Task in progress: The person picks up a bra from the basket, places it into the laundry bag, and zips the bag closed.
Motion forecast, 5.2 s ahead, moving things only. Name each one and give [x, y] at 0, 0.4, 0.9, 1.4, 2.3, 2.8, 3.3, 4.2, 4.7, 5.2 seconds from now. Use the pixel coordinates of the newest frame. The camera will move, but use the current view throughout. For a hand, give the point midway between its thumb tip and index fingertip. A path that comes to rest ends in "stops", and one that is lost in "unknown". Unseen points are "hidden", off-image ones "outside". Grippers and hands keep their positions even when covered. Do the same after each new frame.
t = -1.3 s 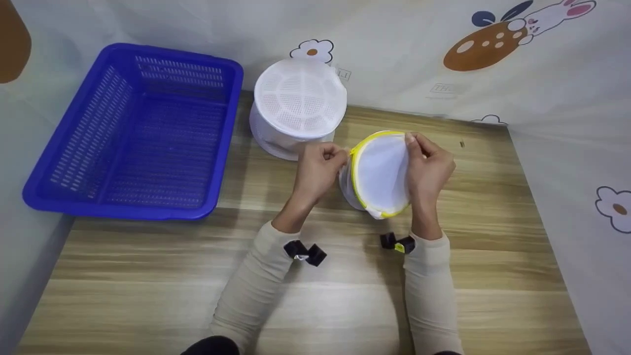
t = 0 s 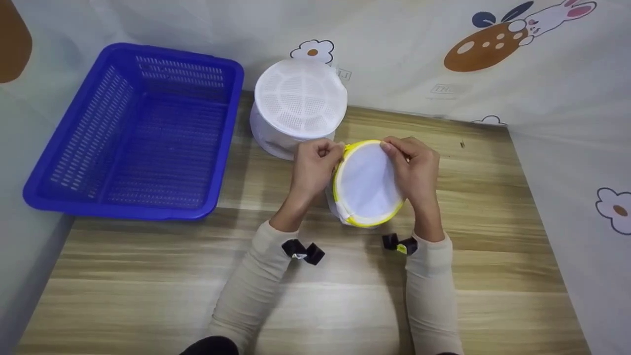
white mesh laundry bag with yellow zipper: [368, 183] [371, 182] [373, 179] [374, 178] [378, 175] [380, 173] [382, 171] [386, 169] [392, 166] [384, 166]
left hand: [339, 155] [338, 156] [338, 156] [338, 157] [340, 158] [342, 159] [344, 162] [345, 168] [345, 172] [346, 163]
right hand: [380, 144] [386, 141] [392, 139] [396, 139] [405, 137] [410, 136] [418, 135] [424, 138] [431, 138] [422, 139]

